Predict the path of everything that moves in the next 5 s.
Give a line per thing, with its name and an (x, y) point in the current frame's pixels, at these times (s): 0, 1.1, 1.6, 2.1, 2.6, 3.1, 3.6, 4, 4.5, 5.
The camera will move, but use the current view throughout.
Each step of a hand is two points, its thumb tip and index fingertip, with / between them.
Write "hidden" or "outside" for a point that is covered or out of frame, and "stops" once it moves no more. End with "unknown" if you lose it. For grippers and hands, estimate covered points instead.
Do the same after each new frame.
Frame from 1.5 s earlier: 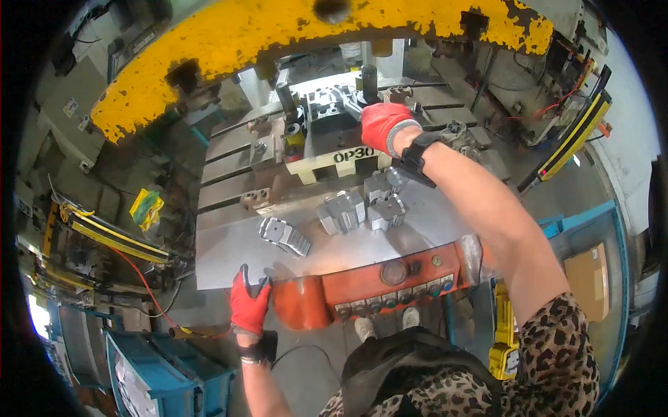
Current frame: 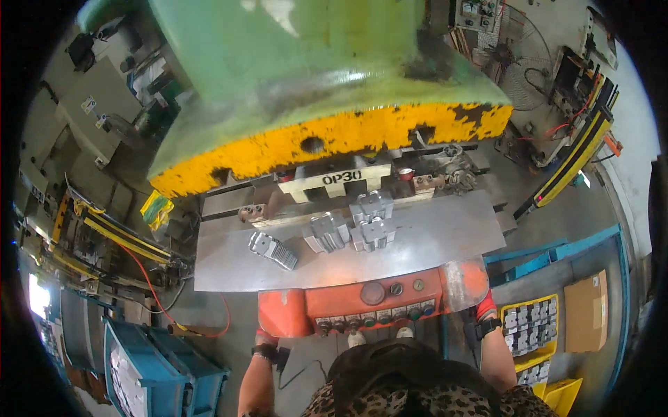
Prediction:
long metal pickup tongs: hidden (494, 320) (416, 252) (424, 257) (394, 215) (348, 140) (351, 133) (349, 134) (508, 269) hidden
stamped metal plate: hidden hidden (285, 153) (258, 236) (263, 243) stops
stamped metal plate: hidden hidden (374, 229) (374, 229) (345, 176) (326, 122) stops
left hand: (280, 319)/(279, 318) (331, 115)/(310, 111) (303, 171)/(286, 156) (267, 252)/(249, 224) (273, 260)/(253, 228) (242, 283)/(221, 262) (237, 292)/(217, 273) (236, 298)/(215, 279) (265, 319)/(265, 311) (283, 308)/(283, 306)
right hand: (467, 280)/(464, 277) (479, 342)/(488, 335) (426, 291)/(434, 264) (440, 304)/(445, 281) (406, 257)/(406, 249) (344, 163)/(357, 163) (356, 154)/(364, 148) (362, 153)/(367, 151) (488, 300)/(496, 290) (474, 282)/(470, 276)

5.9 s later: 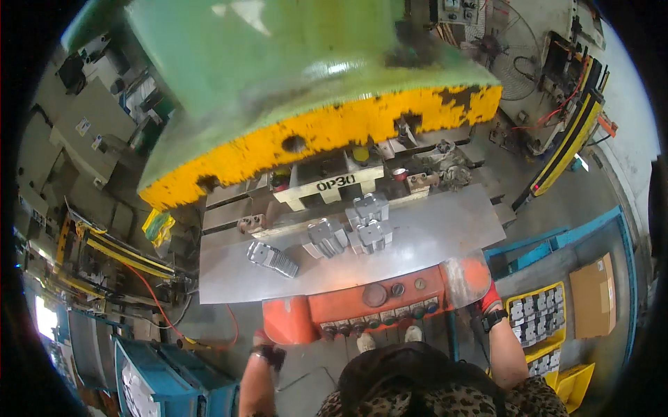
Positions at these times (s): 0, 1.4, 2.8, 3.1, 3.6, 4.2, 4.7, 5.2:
long metal pickup tongs: hidden (412, 254) (343, 165) (320, 222) (372, 254) (331, 152) (306, 241) (366, 283)
stamped metal plate: hidden (267, 176) (258, 251) stops
stamped metal plate: hidden (374, 230) (323, 153) (299, 214) (319, 238) (318, 143) (284, 235) (310, 263)
left hand: (283, 325)/(280, 326) (287, 186)/(276, 174) (242, 289)/(223, 270) (286, 258)/(260, 226) (285, 247)/(284, 224) (233, 299)/(223, 280) (284, 264)/(268, 242) (290, 276)/(294, 256)
right hand: (472, 277)/(468, 279) (430, 294)/(433, 267) (349, 195)/(357, 188) (349, 278)/(352, 245) (410, 304)/(408, 278) (330, 170)/(338, 180) (349, 281)/(346, 274) (409, 324)/(395, 290)

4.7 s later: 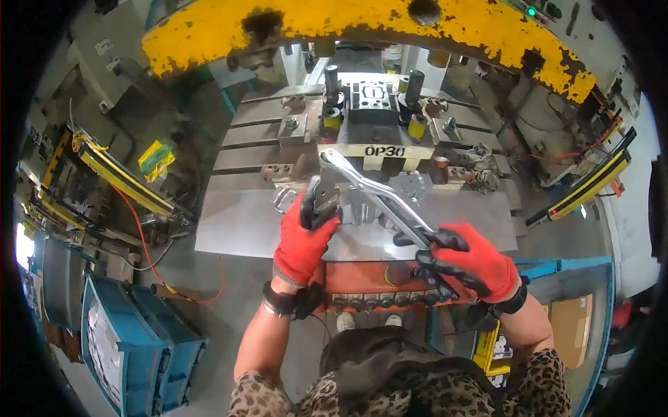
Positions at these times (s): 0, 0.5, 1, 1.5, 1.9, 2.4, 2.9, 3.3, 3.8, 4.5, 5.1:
long metal pickup tongs: (384, 198) (418, 258) (428, 237) (416, 108) (415, 100) (418, 111) hidden hidden hidden (514, 229) (417, 92)
stamped metal plate: (327, 190) (347, 227) (369, 201) (375, 87) stops
left hand: (327, 221)/(312, 192) (333, 235)/(340, 214) (325, 222)/(329, 204) (253, 256)/(253, 236) (242, 267)/(239, 250) (240, 259)/(235, 244) (280, 290)/(277, 283) (285, 289)/(279, 282) (288, 289)/(281, 280) (247, 277)/(229, 266) (258, 253)/(238, 236)
right hand: (428, 249)/(416, 242) (447, 306)/(446, 269) (449, 287)/(448, 256) (422, 132)/(429, 130) (426, 121)/(428, 117) (444, 146)/(444, 127) (490, 298)/(489, 296) (472, 279)/(469, 274) (474, 281)/(473, 276) (499, 270)/(498, 263) (413, 115)/(420, 116)

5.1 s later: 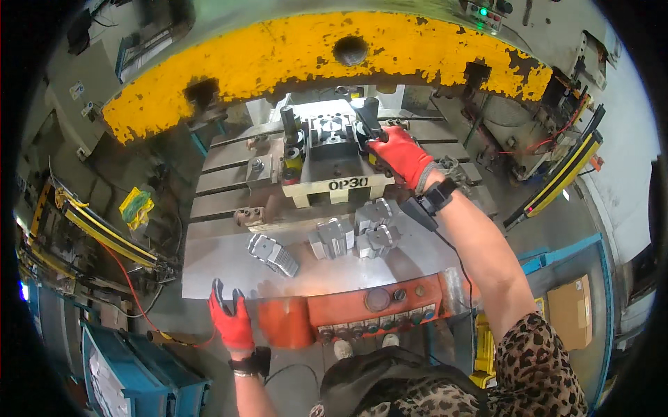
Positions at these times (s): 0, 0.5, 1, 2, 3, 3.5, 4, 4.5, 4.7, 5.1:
long metal pickup tongs: (367, 122) (364, 127) (315, 294) (457, 248) (439, 255) (428, 258) stops
stamped metal plate: (331, 124) (329, 111) (252, 250) (251, 233) hidden hidden hidden hidden hidden hidden
stack of stamped metal plates: (274, 255) (274, 255) (274, 255) (273, 255) (288, 269) (245, 279) (343, 327) (487, 397) outside outside
left hand: (239, 297)/(218, 282) (255, 275)/(233, 256) (243, 255)/(242, 240) (254, 237)/(246, 222) (272, 248)/(278, 240) (226, 283)/(239, 266) (319, 335)/(322, 317) (459, 397)/(469, 388) outside/(509, 401) outside/(507, 386)
right hand: (367, 146)/(375, 144) (368, 153)/(376, 154) (357, 338)/(352, 312) (459, 276)/(470, 262) (310, 258)/(300, 256) (271, 271)/(269, 264) (372, 325)/(377, 317) (491, 399)/(492, 390) (513, 408)/(503, 408) (487, 403)/(478, 405)

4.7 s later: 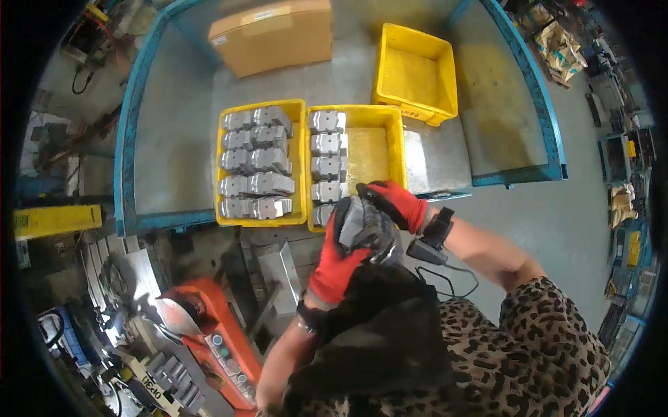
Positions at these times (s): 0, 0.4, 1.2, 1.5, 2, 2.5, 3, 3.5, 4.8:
stack of stamped metal plates: (367, 229) (373, 211) (365, 212) stops
small bunch of metal plates: hidden hidden hidden hidden hidden hidden (367, 202) (355, 192) (361, 147)
left hand: (366, 249)/(338, 208) (368, 227)/(320, 194) (366, 223)/(322, 194) (365, 225)/(320, 199) (305, 261)/(267, 248) (289, 269)/(250, 258) (284, 269)/(246, 260) (284, 269)/(246, 259) (287, 275)/(251, 270)
right hand: (359, 194)/(357, 203) (360, 191)/(363, 197) (350, 198)/(355, 198) (356, 196)/(357, 195) (366, 209)/(364, 185) (376, 221)/(374, 197) (374, 218)/(376, 197) (362, 208)/(361, 181) (361, 152)/(366, 133)

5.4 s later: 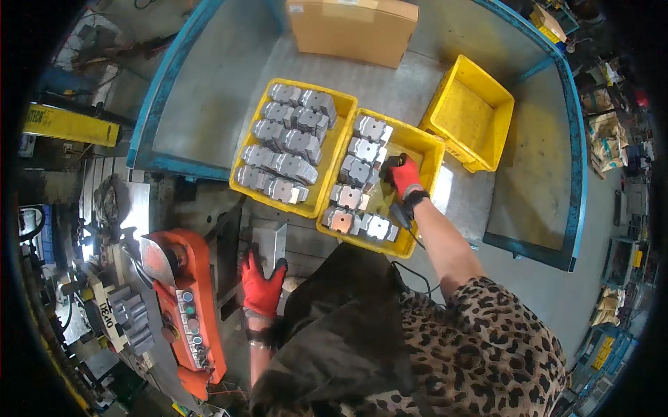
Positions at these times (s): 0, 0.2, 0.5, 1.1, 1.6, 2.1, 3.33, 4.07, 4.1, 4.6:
long metal pickup tongs: (137, 273) (137, 273) (137, 273) (137, 273) (137, 273) hidden (132, 248) (140, 353) (139, 352) (135, 340)
small bunch of metal plates: (390, 169) (396, 177) (381, 188) (367, 217) hidden hidden hidden hidden hidden hidden
left hand: (279, 270)/(249, 253) (283, 264)/(255, 246) (288, 261)/(259, 237) (279, 269)/(253, 246) (280, 273)/(254, 251) (273, 290)/(242, 277) (181, 379)/(166, 368) (135, 351)/(129, 333) (134, 352)/(128, 334) (143, 340)/(138, 332)
right hand: (388, 168)/(391, 159) (400, 182)/(400, 162) (395, 201)/(391, 175) (364, 224)/(361, 199) (354, 202)/(364, 169) (351, 198)/(356, 168) (145, 243)/(140, 223) (170, 341)/(162, 329) (170, 339)/(163, 328) (163, 334)/(158, 323)

